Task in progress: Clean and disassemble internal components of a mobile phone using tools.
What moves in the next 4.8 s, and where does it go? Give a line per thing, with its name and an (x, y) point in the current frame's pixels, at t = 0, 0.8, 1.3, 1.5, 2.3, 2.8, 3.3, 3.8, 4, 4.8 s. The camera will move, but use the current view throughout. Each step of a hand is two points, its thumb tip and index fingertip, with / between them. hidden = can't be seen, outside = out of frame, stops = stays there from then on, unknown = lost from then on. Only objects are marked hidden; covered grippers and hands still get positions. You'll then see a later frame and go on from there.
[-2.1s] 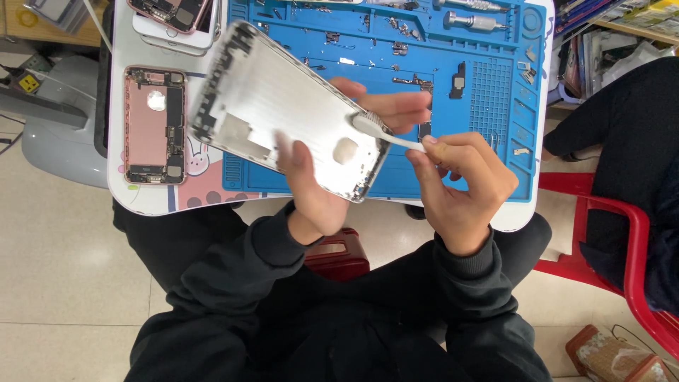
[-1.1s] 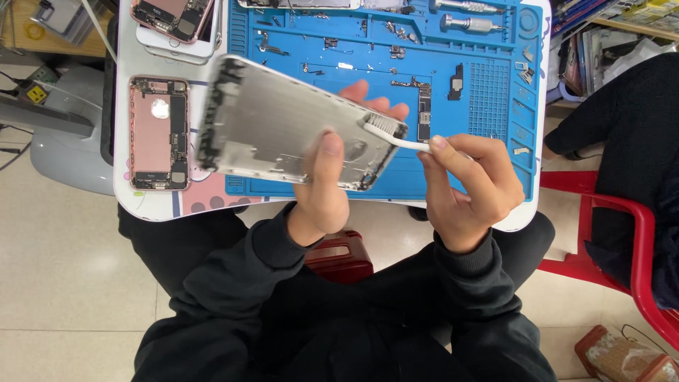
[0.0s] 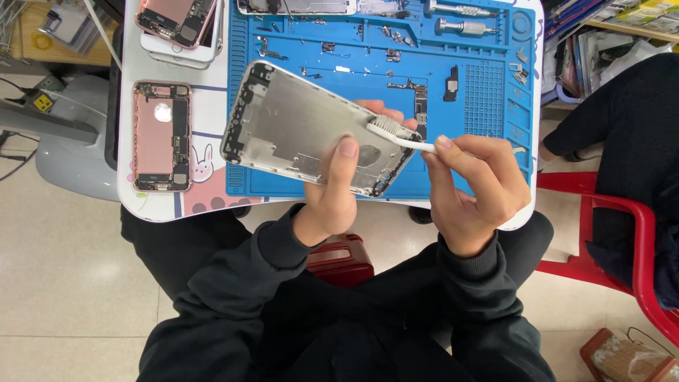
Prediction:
silver phone back housing: (318, 129) (312, 139) (320, 160) (321, 163) (333, 166) (323, 165) (327, 168) (324, 169) (319, 163) (311, 167)
white toothbrush: (432, 147) (477, 152) (415, 143) (413, 144) (409, 153) (414, 188) (408, 146) (403, 149) (399, 150) (415, 143)
left hand: (353, 143)/(381, 106) (359, 137)/(345, 120) (358, 169)/(349, 135) (360, 163)/(349, 137) (374, 165)/(359, 143) (359, 156)/(346, 140) (360, 163)/(348, 145) (357, 162)/(341, 145) (356, 154)/(339, 140) (352, 129)/(329, 136)
right hand: (427, 149)/(440, 144) (469, 149)/(490, 133) (416, 158)/(418, 132) (408, 156)/(413, 128) (400, 169)/(407, 137) (415, 198)/(404, 162) (397, 162)/(405, 129) (394, 166)/(400, 131) (391, 170)/(398, 133) (406, 157)/(411, 120)

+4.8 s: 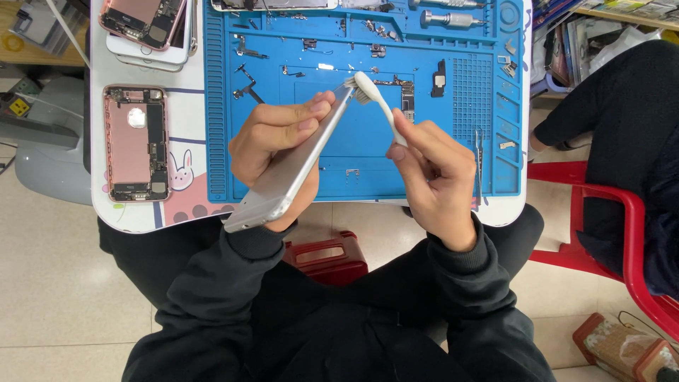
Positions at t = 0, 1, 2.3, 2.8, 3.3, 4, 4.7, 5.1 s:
silver phone back housing: (292, 166) (356, 150) (359, 162) (359, 165) (355, 159) (363, 163) (345, 158) (348, 162)
white toothbrush: (399, 136) (416, 116) (424, 118) (424, 126) (432, 120) (429, 123) (415, 125) (416, 123)
left hand: (332, 124)/(308, 133) (312, 107)/(383, 98) (380, 135)/(379, 103) (381, 143)/(381, 113) (369, 137)/(372, 101) (375, 140)/(381, 104) (360, 136)/(362, 96) (365, 139)/(367, 105)
right hand: (390, 150)/(394, 113) (424, 118)/(410, 107) (428, 122)/(425, 107) (417, 138)/(426, 118) (424, 126)/(427, 109) (408, 126)/(426, 115) (406, 132)/(409, 109) (408, 131)/(436, 119)

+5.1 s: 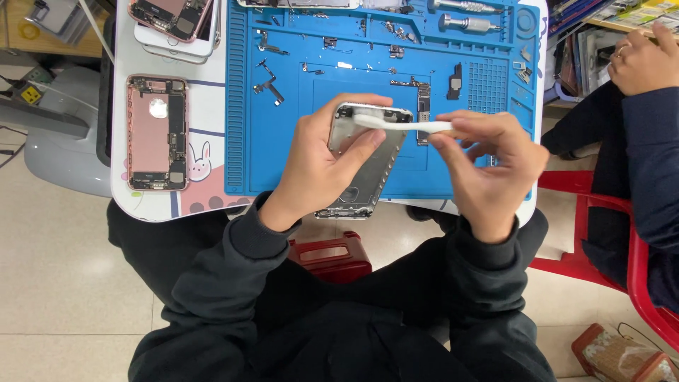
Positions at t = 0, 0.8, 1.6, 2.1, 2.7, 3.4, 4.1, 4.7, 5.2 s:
silver phone back housing: (366, 161) (370, 160) (365, 156) (361, 157) (359, 146) (365, 123) (372, 102) (372, 88) (372, 84)
white toothbrush: (435, 126) (437, 123) (435, 114) (437, 116) (436, 135) (417, 145) (472, 125) (428, 134) (419, 137)
left hand: (384, 139)/(388, 105) (384, 135)/(383, 101) (378, 126)/(376, 91) (375, 129)/(372, 94) (376, 136)/(380, 101) (371, 122)/(376, 93) (362, 113)/(364, 74) (363, 105)/(372, 59) (355, 104)/(371, 57)
right hand: (426, 133)/(456, 123) (438, 125)/(460, 122) (419, 120)/(442, 118) (423, 119)/(447, 120) (435, 136)/(451, 130) (415, 163)/(415, 127) (439, 150)/(422, 117) (431, 158)/(434, 123) (426, 153)/(423, 130)

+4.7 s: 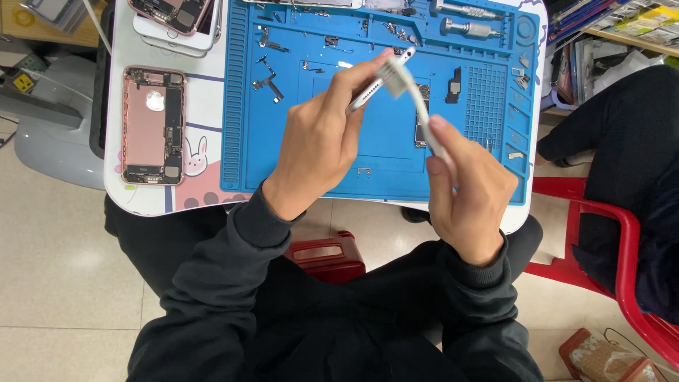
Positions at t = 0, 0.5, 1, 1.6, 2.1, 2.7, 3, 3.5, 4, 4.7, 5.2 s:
white toothbrush: (431, 133) (422, 135) (453, 132) (423, 138) (437, 134) (426, 136) (457, 130) (444, 136) (448, 130) (446, 131) (440, 131)
right hand: (433, 158)/(438, 122) (428, 152)/(427, 129) (455, 154)/(457, 126) (432, 152)/(429, 131) (445, 150)/(444, 129) (434, 155)/(431, 130) (458, 147)/(464, 123) (449, 151)/(449, 129) (450, 150)/(453, 124) (449, 151)/(450, 126) (448, 152)/(447, 125)

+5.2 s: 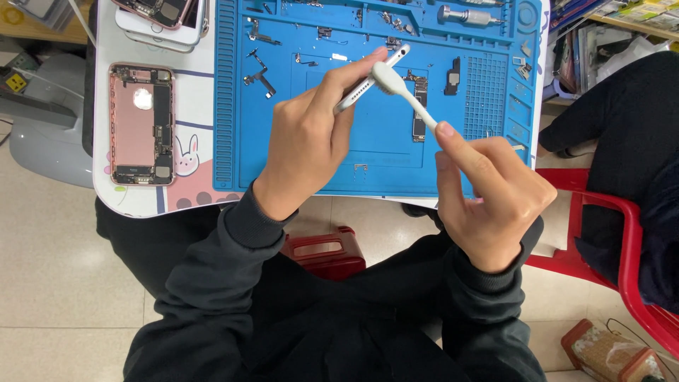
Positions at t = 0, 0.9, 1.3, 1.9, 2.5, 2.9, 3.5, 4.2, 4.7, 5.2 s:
silver phone back housing: (368, 83) (370, 82) (370, 87) (369, 100) (344, 62) (333, 62) (331, 61) (341, 72) (342, 66) (338, 71)
white toothbrush: (436, 128) (460, 112) (477, 106) (508, 110) (395, 147) (390, 146) (388, 161) (448, 111) (410, 145) (452, 115)
left hand: (355, 98)/(373, 54) (358, 98)/(373, 55) (332, 118)/(352, 69) (367, 131)/(369, 106) (282, 78)/(292, 32) (267, 87)/(271, 34) (274, 93)/(269, 41) (286, 96)/(282, 43) (284, 93)/(281, 44) (278, 90)/(274, 39)
right hand: (445, 150)/(442, 123) (460, 137)/(465, 105) (468, 130)/(486, 95) (446, 131)/(452, 152) (400, 148)/(400, 131) (394, 148)/(396, 133) (394, 167)/(391, 149) (448, 119)/(458, 104) (411, 151)/(414, 134) (456, 122)/(464, 105)

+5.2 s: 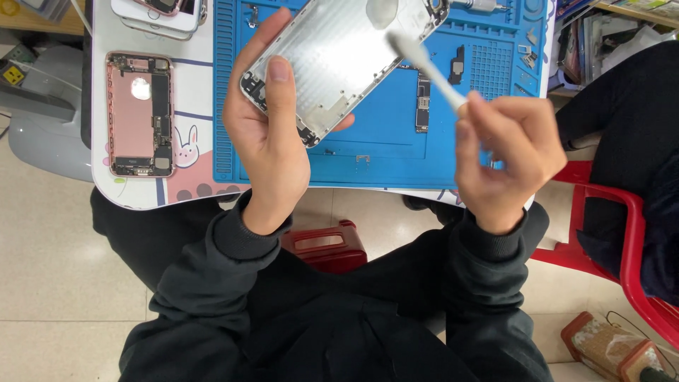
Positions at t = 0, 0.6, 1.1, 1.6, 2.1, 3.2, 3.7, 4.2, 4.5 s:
silver phone back housing: (343, 55) (356, 59) (430, 119) (378, 112) (366, 91) (359, 96) (361, 98) (349, 99) (349, 99)
white toothbrush: (458, 103) (461, 121) (569, 95) (466, 100) (428, 84) (410, 90) (396, 100) (377, 127) (318, 92)
left hand: (281, 74)/(278, 21) (295, 77)/(290, 26) (382, 133)/(379, 99) (352, 97)/(352, 58) (337, 71)/(349, 55) (327, 107)/(334, 51) (326, 110)/(326, 76) (383, 134)/(394, 119) (317, 84)/(333, 80)
right hand: (462, 111)/(470, 93) (462, 126)/(471, 110) (500, 120)/(498, 100) (431, 128)/(442, 142) (415, 104)/(443, 60) (413, 107)/(415, 92) (405, 115)/(402, 97) (384, 148)/(383, 124) (345, 174)/(351, 137)

